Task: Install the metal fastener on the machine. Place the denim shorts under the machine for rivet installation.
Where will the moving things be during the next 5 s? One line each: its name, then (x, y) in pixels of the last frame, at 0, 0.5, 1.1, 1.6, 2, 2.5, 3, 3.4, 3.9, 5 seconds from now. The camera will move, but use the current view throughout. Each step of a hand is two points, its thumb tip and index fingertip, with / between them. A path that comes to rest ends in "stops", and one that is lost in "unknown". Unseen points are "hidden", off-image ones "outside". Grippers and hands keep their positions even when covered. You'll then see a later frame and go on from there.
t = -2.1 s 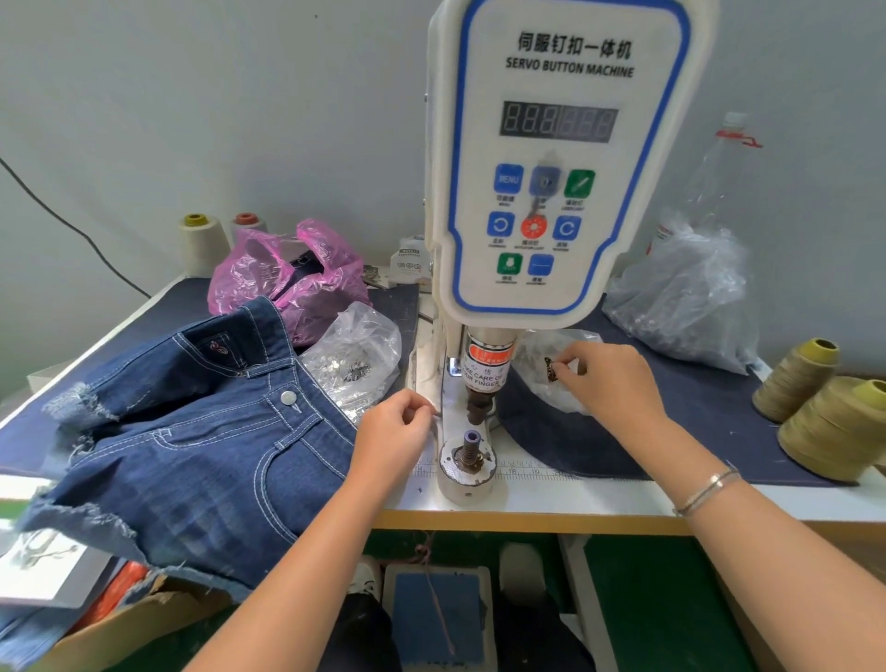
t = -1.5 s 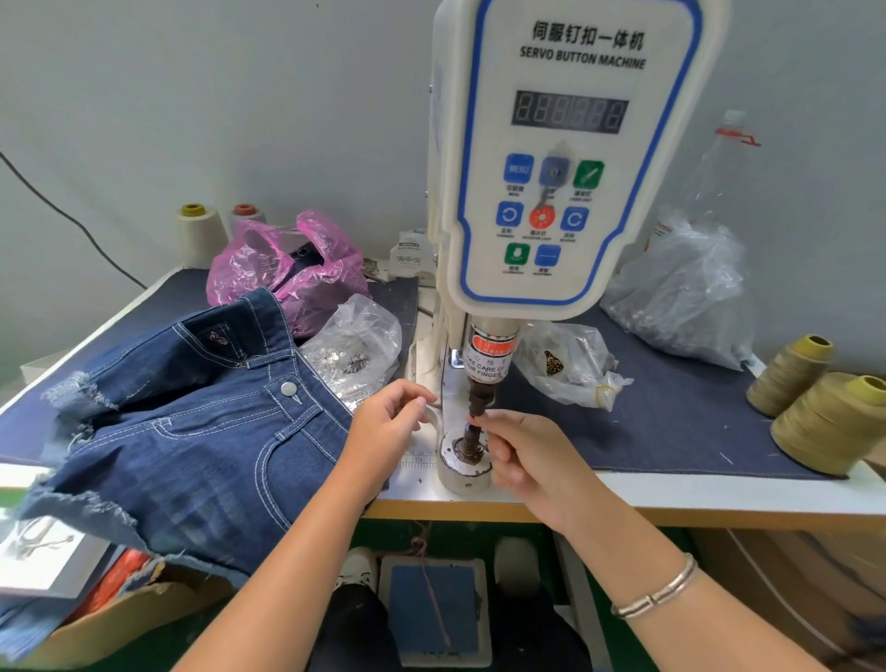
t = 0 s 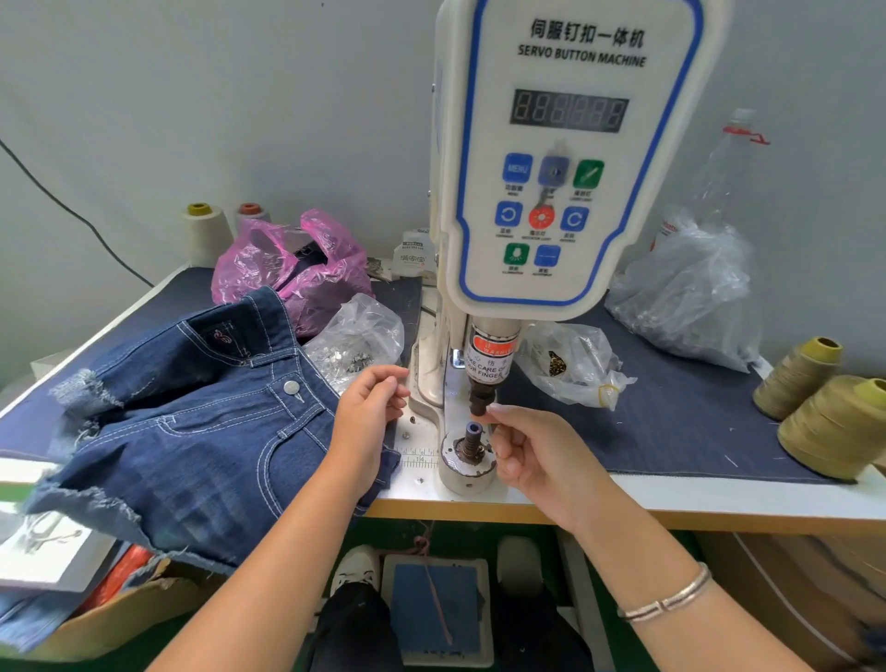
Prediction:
blue denim shorts: (208, 441) (226, 454) (220, 452) (238, 453) (240, 465) (240, 538) (357, 564) (434, 576) (441, 568) (450, 515)
left hand: (389, 383)/(408, 376) (269, 387)/(304, 364) (274, 397)/(275, 376) (233, 391)/(244, 366) (162, 340)/(178, 363) (208, 369)/(203, 406) (365, 462)/(372, 460) (426, 574)/(422, 398) (414, 529)/(448, 504) (458, 424)/(458, 425)
right hand: (483, 408)/(470, 420) (456, 475)/(437, 486) (333, 444)/(325, 432) (289, 376)/(291, 387) (235, 395)/(214, 381) (276, 478)/(267, 470) (447, 546)/(412, 509) (473, 555)/(429, 526) (481, 504)/(438, 480) (501, 409)/(493, 383)

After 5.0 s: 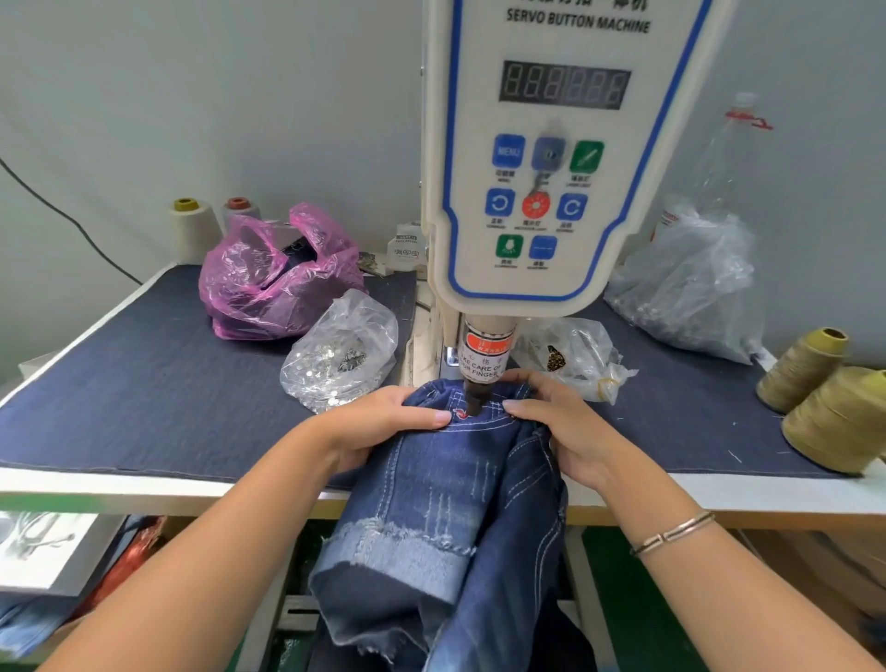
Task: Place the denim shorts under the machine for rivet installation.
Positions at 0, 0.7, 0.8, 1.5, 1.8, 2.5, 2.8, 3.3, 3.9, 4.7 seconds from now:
blue denim shorts: (446, 520) (461, 522) (465, 523) (469, 524) (468, 524) (467, 523) (467, 524) (467, 523) (467, 524) (397, 546)
small brass rivet cap: hidden hidden hidden hidden hidden hidden hidden (471, 427) (471, 428) (344, 514)
left hand: (453, 424)/(454, 424) (451, 426)/(467, 419) (452, 423)/(468, 413) (450, 424)/(471, 403) (453, 424)/(470, 402) (452, 425)/(470, 403) (452, 424)/(473, 401) (452, 424)/(473, 401) (451, 427)/(469, 401) (382, 469)/(425, 449)
right hand: (498, 407)/(489, 380) (503, 417)/(492, 374) (506, 405)/(500, 363) (509, 404)/(509, 359) (509, 406)/(509, 360) (509, 406)/(511, 360) (510, 407)/(511, 359) (510, 406)/(512, 359) (510, 407)/(507, 370) (416, 485)/(410, 441)

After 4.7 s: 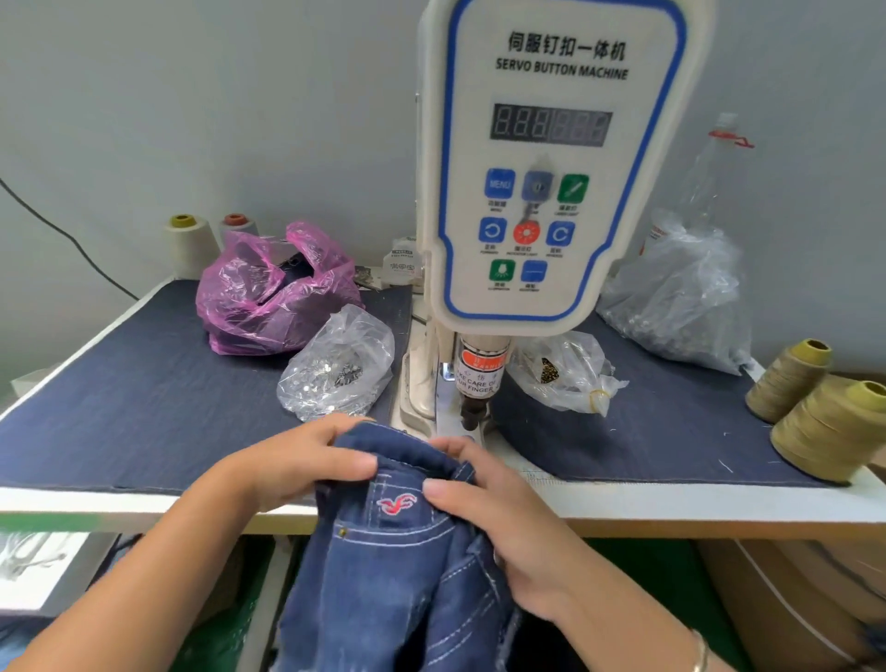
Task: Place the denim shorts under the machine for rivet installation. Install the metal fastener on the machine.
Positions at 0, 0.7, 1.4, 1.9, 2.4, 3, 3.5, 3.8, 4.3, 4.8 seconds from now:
blue denim shorts: (395, 561) (188, 372) (207, 419) stops
small silver rivet tack: hidden hidden hidden hidden hidden hidden (373, 381) (360, 372) (352, 368) (362, 362)
left hand: (380, 485)/(422, 464) (183, 174)/(194, 157) (324, 378)/(337, 376) (356, 376)/(366, 368) (346, 367)/(362, 368) (339, 385)/(354, 393) (369, 380)/(368, 387) (358, 372)/(358, 379) (347, 372)/(354, 362) (348, 369)/(363, 359)
right hand: (414, 501)/(407, 456) (236, 386)/(245, 387) (357, 517)/(336, 469) (555, 399)/(528, 397) (541, 411)/(517, 411) stops

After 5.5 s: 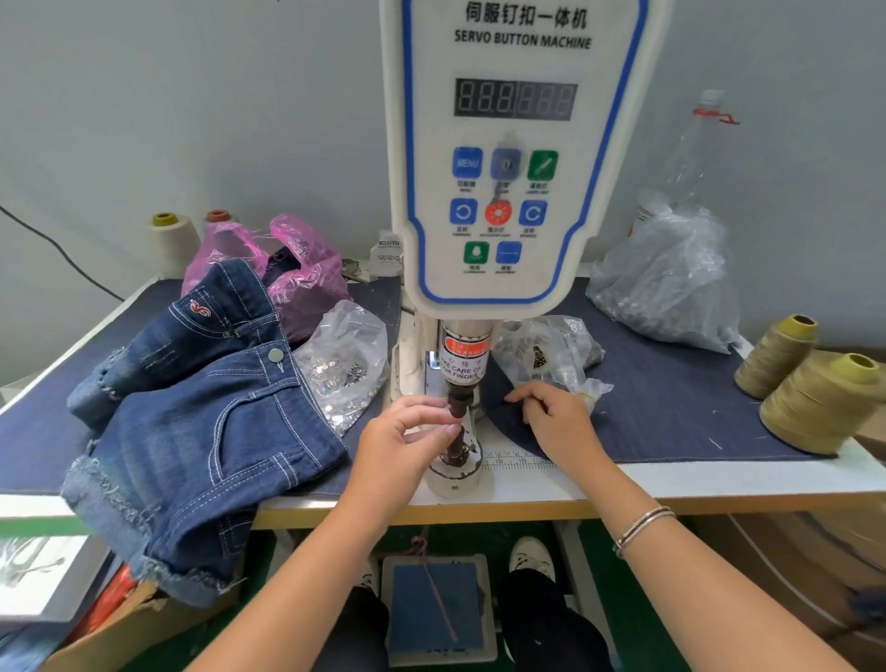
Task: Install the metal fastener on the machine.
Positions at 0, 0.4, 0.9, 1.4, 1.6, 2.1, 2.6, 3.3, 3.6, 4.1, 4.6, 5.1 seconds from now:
small brass rivet cap: hidden hidden hidden hidden hidden hidden hidden (542, 336) (468, 411) (460, 418) stops
left hand: (453, 429)/(460, 424) (451, 424)/(467, 423) (413, 401)/(441, 392) (397, 398)/(424, 390) (400, 396)/(425, 389) (401, 398)/(424, 392) (399, 398)/(425, 394) stops
right hand: (530, 398)/(505, 399) (529, 398)/(506, 398) (541, 376)/(519, 370) (551, 360)/(549, 358) (543, 369)/(548, 354) (544, 355)/(540, 360) (544, 373)/(561, 354) (545, 336)/(542, 339) (465, 411)/(457, 419) (456, 415)/(454, 428) (464, 419)/(441, 425) (467, 415)/(445, 420)

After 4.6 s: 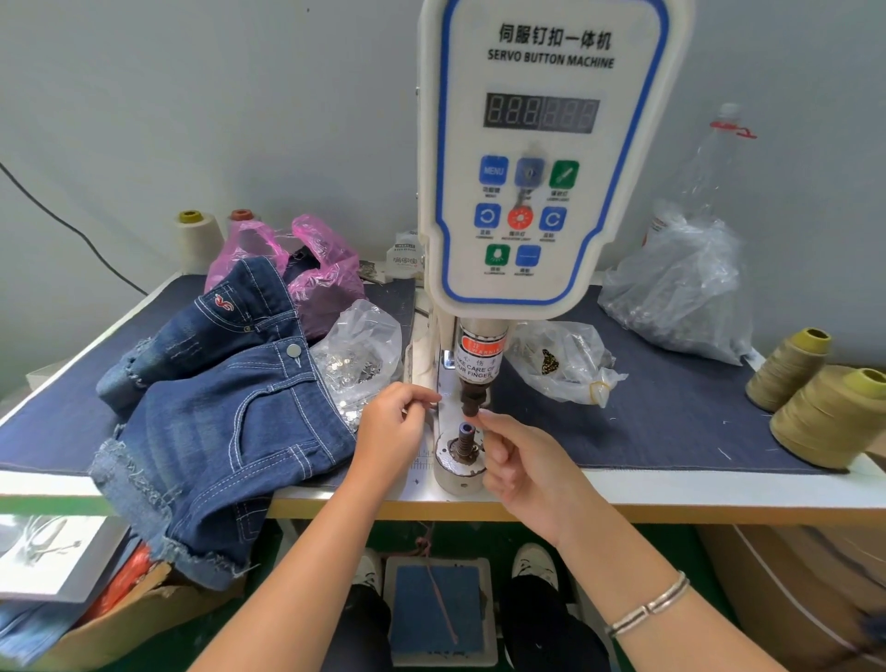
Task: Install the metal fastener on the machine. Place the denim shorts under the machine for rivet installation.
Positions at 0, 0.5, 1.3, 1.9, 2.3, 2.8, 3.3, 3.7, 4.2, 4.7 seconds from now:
blue denim shorts: (221, 416) (221, 416) (221, 416) (243, 416) (252, 424) (240, 453) (353, 496) (370, 522) (413, 523) (431, 530)
small brass rivet cap: hidden hidden hidden hidden hidden hidden (289, 403) (361, 428) (350, 430) hidden
left hand: (412, 400)/(438, 397) (412, 402)/(439, 398) (355, 401)/(340, 367) (227, 340)/(207, 333) (275, 342)/(277, 313) (228, 243)/(246, 224) (331, 399)/(376, 379) (395, 424)/(413, 423) (382, 433)/(408, 410) (421, 441)/(412, 443)
right hand: (475, 418)/(453, 423) (479, 414)/(458, 418) (408, 467)/(389, 486) (334, 443)/(318, 442) (303, 334)/(371, 291) (332, 322)/(307, 318) (362, 384)/(333, 387) (462, 481)/(435, 462) (506, 506)/(489, 507) (436, 439)/(440, 452)

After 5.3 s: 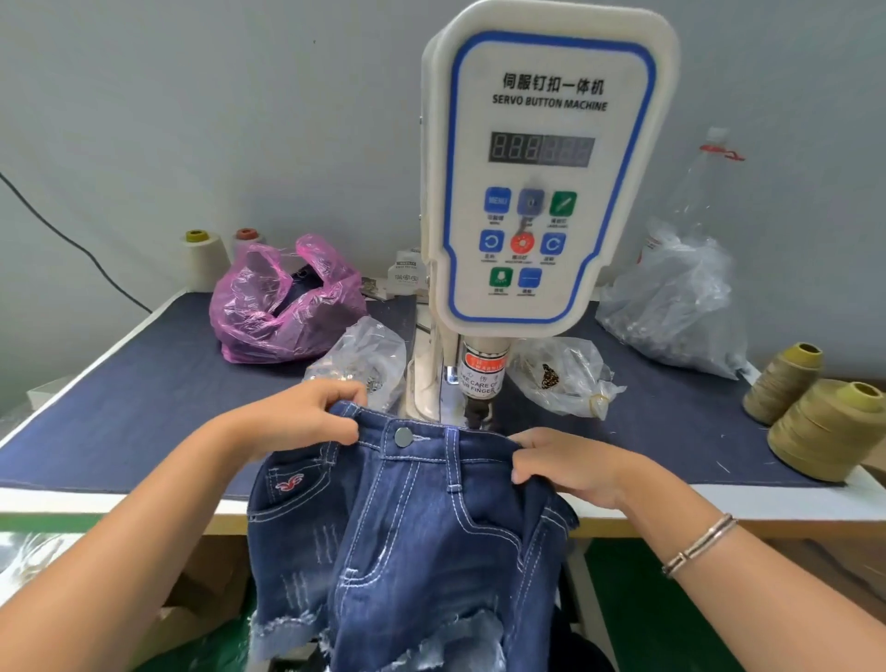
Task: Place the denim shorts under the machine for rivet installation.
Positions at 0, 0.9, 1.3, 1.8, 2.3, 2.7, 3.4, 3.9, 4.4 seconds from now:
blue denim shorts: (408, 540) (420, 532) (430, 535) stops
left hand: (355, 439)/(355, 431) (456, 410)/(454, 425) (460, 408)/(463, 422) (457, 409)/(464, 404) (461, 413)/(456, 413) (460, 414)/(455, 417) (468, 421)/(458, 420) (457, 410)/(455, 422) (455, 410)/(453, 422)
right hand: (514, 480)/(490, 477) (498, 426)/(473, 417) (481, 427)/(485, 413) (508, 434)/(487, 422) (493, 472)/(468, 428) (495, 475)/(460, 431) (482, 480)/(452, 441) (482, 478)/(453, 439) (492, 468)/(464, 446)

